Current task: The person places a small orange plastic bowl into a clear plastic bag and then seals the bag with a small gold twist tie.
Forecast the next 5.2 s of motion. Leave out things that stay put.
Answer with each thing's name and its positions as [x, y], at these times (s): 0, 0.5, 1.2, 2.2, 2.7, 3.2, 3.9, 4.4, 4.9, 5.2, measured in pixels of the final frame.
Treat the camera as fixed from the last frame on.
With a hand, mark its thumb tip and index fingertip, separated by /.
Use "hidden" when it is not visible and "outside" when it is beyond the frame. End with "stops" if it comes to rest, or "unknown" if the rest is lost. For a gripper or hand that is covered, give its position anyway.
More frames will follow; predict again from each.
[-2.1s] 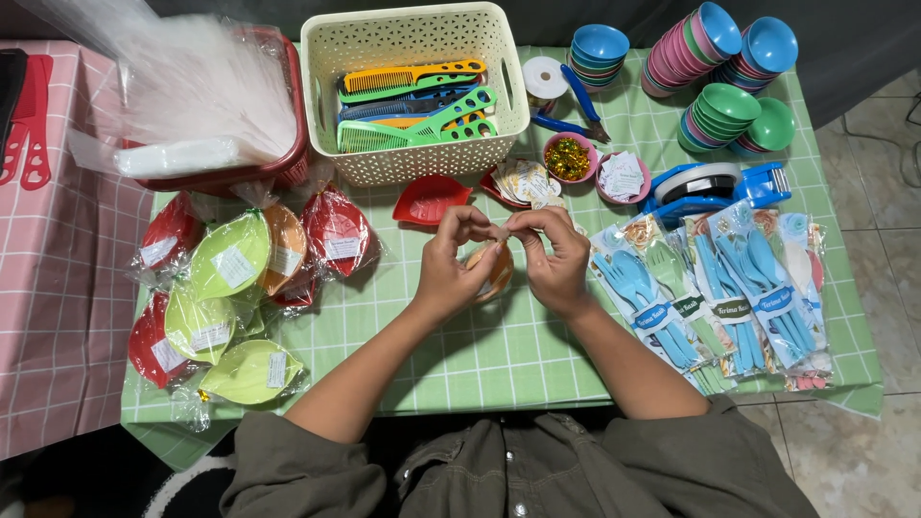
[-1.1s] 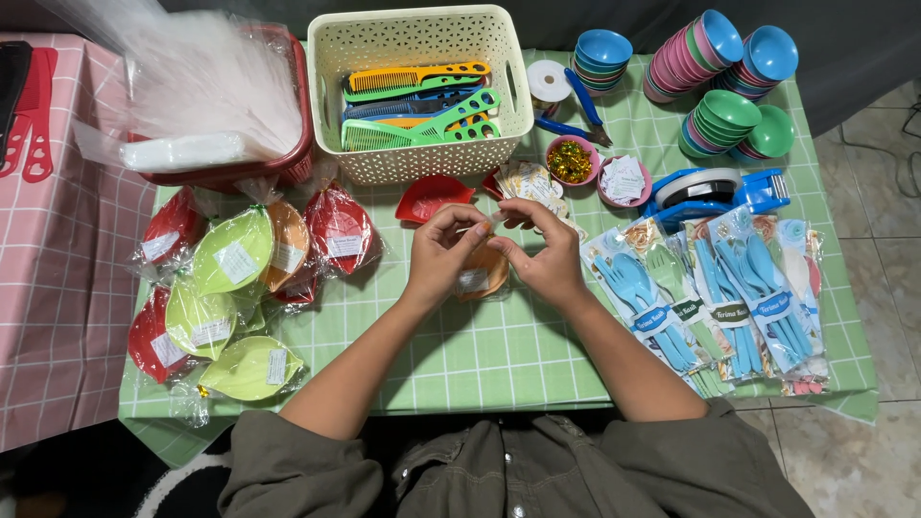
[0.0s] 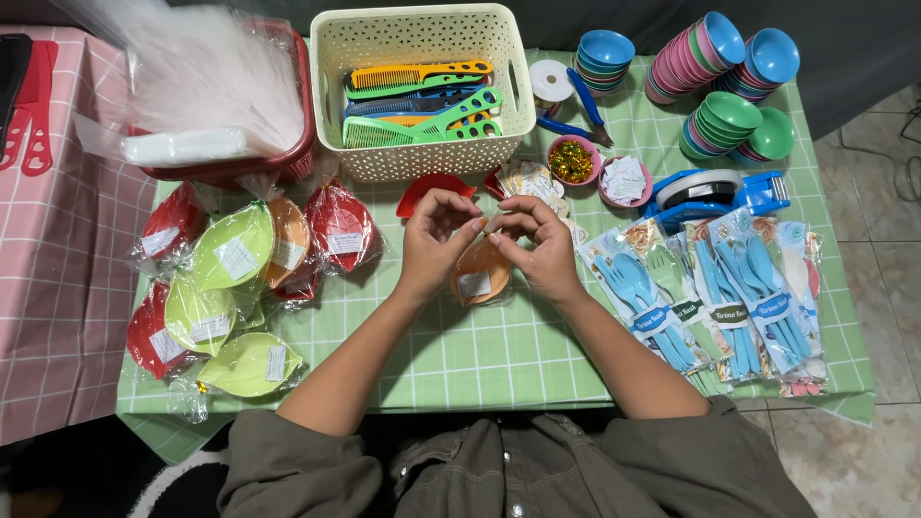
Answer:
orange leaf-shaped bowl in clear bag: [481, 270] [488, 266] [487, 262] [479, 264] [485, 261] [478, 260] [485, 271] [491, 277] [499, 256] [485, 243]
left hand: [485, 220]/[467, 208] [480, 226]/[499, 211] [493, 235]/[482, 193] [481, 224]/[481, 216] [485, 226]/[486, 217] [480, 220]/[479, 212] [474, 215]/[479, 213] [467, 222]/[469, 222] [492, 229]/[500, 205] [481, 222]/[487, 196]
right hand: [488, 238]/[501, 203] [495, 229]/[510, 198] [492, 231]/[502, 210] [498, 225]/[500, 227] [505, 220]/[505, 221] [492, 227]/[494, 226] [490, 228]/[507, 200] [489, 233]/[504, 205] [511, 213]/[524, 188] [533, 201]/[527, 192]

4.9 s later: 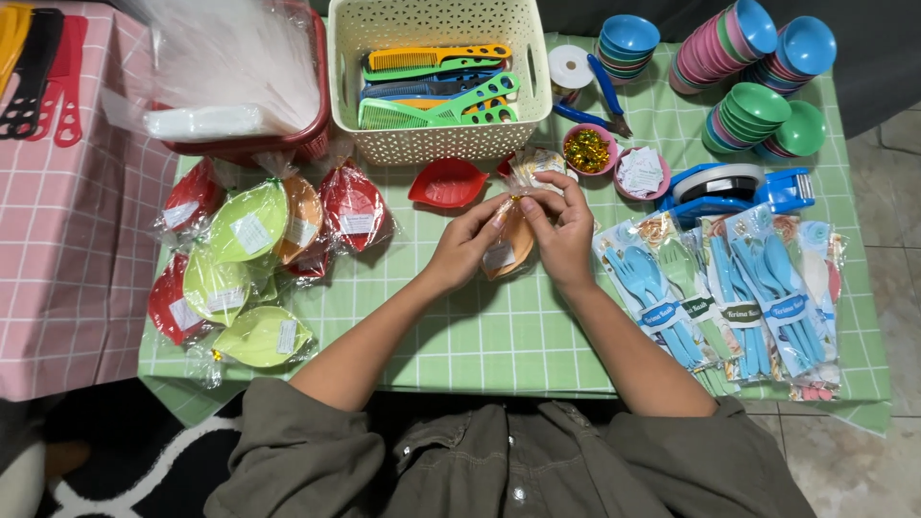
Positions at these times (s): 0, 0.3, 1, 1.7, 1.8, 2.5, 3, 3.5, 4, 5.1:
orange leaf-shaped bowl in clear bag: [508, 242] [495, 227] [238, 319] [206, 285] stops
clear plastic bag: hidden hidden hidden hidden hidden hidden [178, 22] [488, 241] [561, 178] [570, 197]
left hand: [503, 215]/[512, 191] [492, 208]/[500, 182] [200, 293]/[195, 269] [159, 253]/[157, 246] [150, 239]/[147, 228] [224, 68]/[269, 44] outside/[159, 11] [463, 167]/[487, 142] [519, 212]/[511, 188] [533, 249]/[544, 180]
right hand: [523, 200]/[538, 175] [546, 189]/[541, 180] [512, 210]/[503, 213] [509, 216]/[499, 219] [508, 217]/[498, 220] [507, 221]/[498, 220] [510, 220]/[501, 220] [557, 201]/[519, 201] [573, 174]/[567, 172] [583, 168]/[584, 160]

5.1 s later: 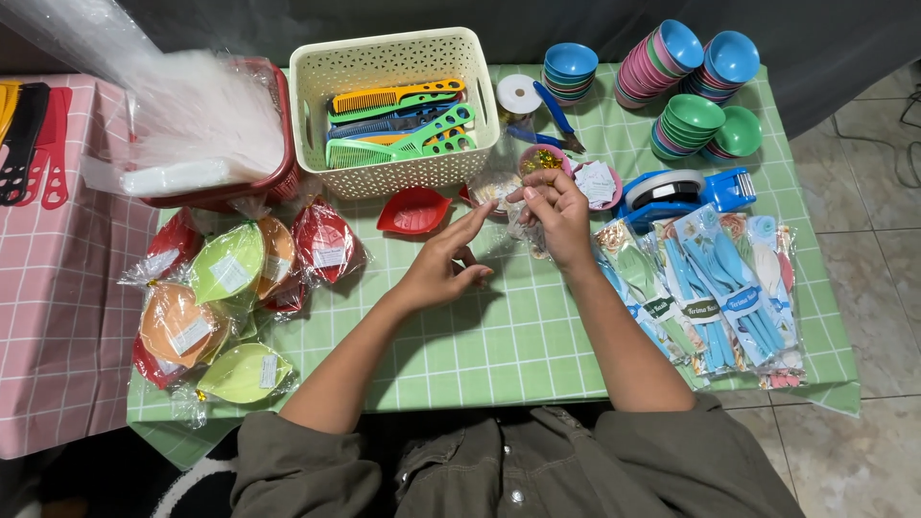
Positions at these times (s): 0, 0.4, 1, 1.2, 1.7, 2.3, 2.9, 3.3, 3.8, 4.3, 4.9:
red leaf-shaped bowl: [413, 211] [413, 211] [422, 213] [422, 212] [463, 219] [471, 229] [492, 227] [490, 228] [487, 238] [509, 222] [541, 182]
clear plastic bag: [518, 216] [486, 244] [500, 279] [497, 280] [498, 275] [494, 277] [494, 282] [487, 281] [490, 288] [498, 291] [501, 303]
left hand: [487, 267]/[488, 203] [458, 225]/[456, 189] [438, 243]/[416, 194] [437, 243]/[409, 190] [466, 246]/[440, 182] [468, 246]/[435, 171] [470, 241]/[464, 216] [467, 243]/[456, 228] [466, 237]/[465, 227] [470, 238]/[459, 251] [481, 248]/[483, 264]
right hand: [525, 188]/[527, 181] [501, 224]/[501, 199] [489, 242]/[485, 188] [493, 245]/[472, 225] [497, 205]/[484, 230] [490, 213]/[480, 228] [494, 201]/[495, 246] [491, 202]/[482, 242] [491, 213]/[479, 239] [504, 197]/[487, 233] [539, 187]/[543, 169]

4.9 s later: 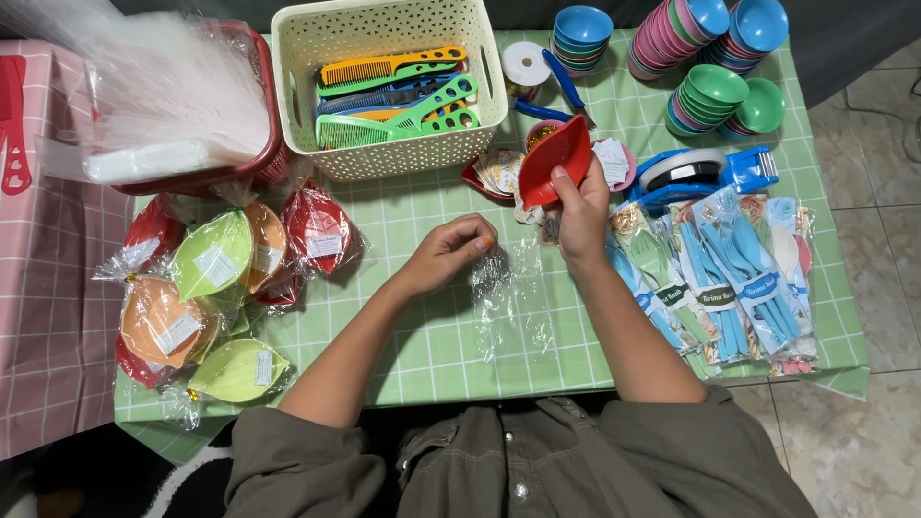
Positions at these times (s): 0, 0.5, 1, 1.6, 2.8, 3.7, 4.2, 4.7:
red leaf-shaped bowl: [554, 163] [512, 188] [487, 187] [478, 212] [482, 231] stops
clear plastic bag: [511, 295] [507, 279] [480, 265] [479, 257] stops
small white paper label: hidden hidden hidden hidden hidden [618, 155] [621, 158] [601, 146]
left hand: [490, 236]/[491, 252] [480, 225]/[481, 228] [460, 207]/[455, 207] [461, 201]/[470, 173] [468, 204]/[477, 182] [463, 203]/[475, 188] [462, 204]/[472, 190] [472, 214]/[480, 191]
right hand: [554, 169]/[557, 149] [521, 190]/[525, 150] [495, 210]/[506, 149] [495, 204]/[500, 187] [614, 176]/[627, 170] [633, 164]/[641, 162] [637, 158]/[642, 158] [606, 143]/[615, 149]

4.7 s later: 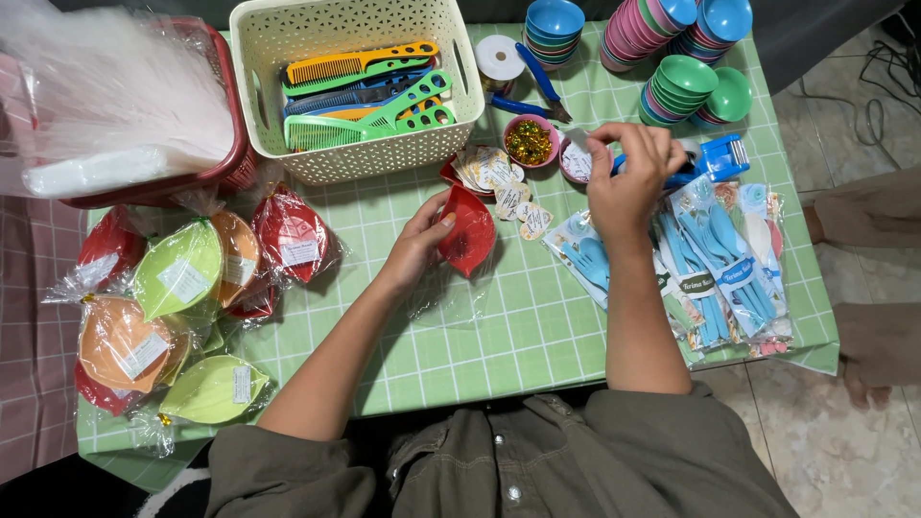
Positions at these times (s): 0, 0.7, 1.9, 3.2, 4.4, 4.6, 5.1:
red leaf-shaped bowl: [466, 232] [468, 242] [462, 259] [477, 244] [488, 235] stops
clear plastic bag: [456, 262] [456, 266] [457, 268] [476, 248] [488, 238] stops
small white paper label: [578, 140] [468, 222] [460, 262] [476, 244] [484, 235] stops
left hand: [452, 214]/[458, 189] [455, 219]/[462, 189] [453, 218]/[467, 188] [462, 217]/[477, 196] [466, 222]/[480, 202] [468, 223]/[480, 202] [464, 218]/[475, 196]
right hand: [584, 137]/[593, 143] [473, 208]/[475, 205] [470, 218]/[466, 210] [487, 202]/[496, 172] [497, 187]/[512, 156] [500, 185]/[514, 156] [543, 157]/[568, 127]

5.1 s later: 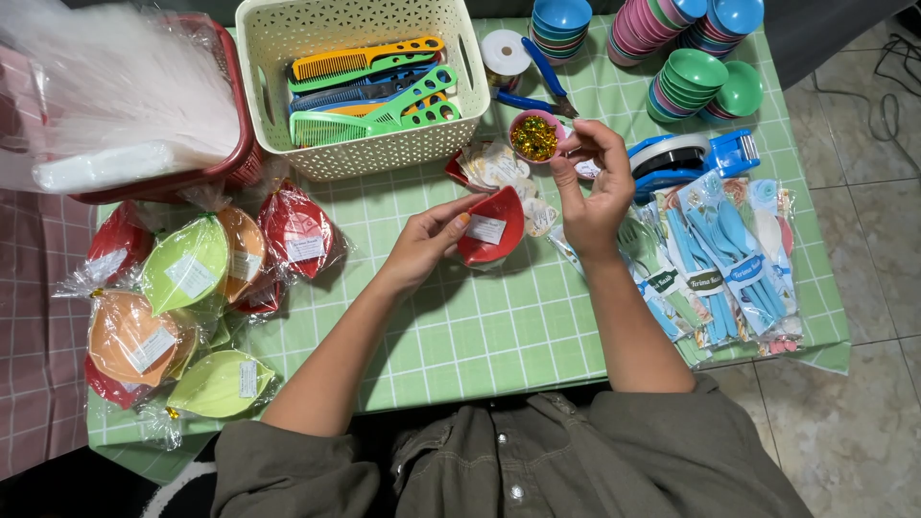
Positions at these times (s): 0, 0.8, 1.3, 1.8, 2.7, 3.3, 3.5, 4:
red leaf-shaped bowl: [489, 227] [466, 230] [461, 244] [460, 248] [461, 264] [472, 262] stops
clear plastic bag: [489, 230] [466, 233] [458, 245] [459, 250] [461, 267] [471, 266] stops
small white paper label: [485, 229] [465, 231] [458, 247] [459, 251] [463, 267] [471, 264] stops
left hand: [470, 214]/[481, 192] [450, 198]/[459, 185] [455, 202]/[459, 186] [458, 206]/[462, 192] [451, 202]/[460, 199] [462, 211]/[460, 206] [459, 208]/[462, 210] [457, 210]/[451, 195]
right hand: [550, 152]/[575, 122] [473, 201]/[468, 184] [481, 193]/[458, 202] [479, 192]/[461, 215] [453, 214]/[456, 231] [474, 203]/[457, 212] [470, 209]/[460, 225] [469, 209]/[464, 229]

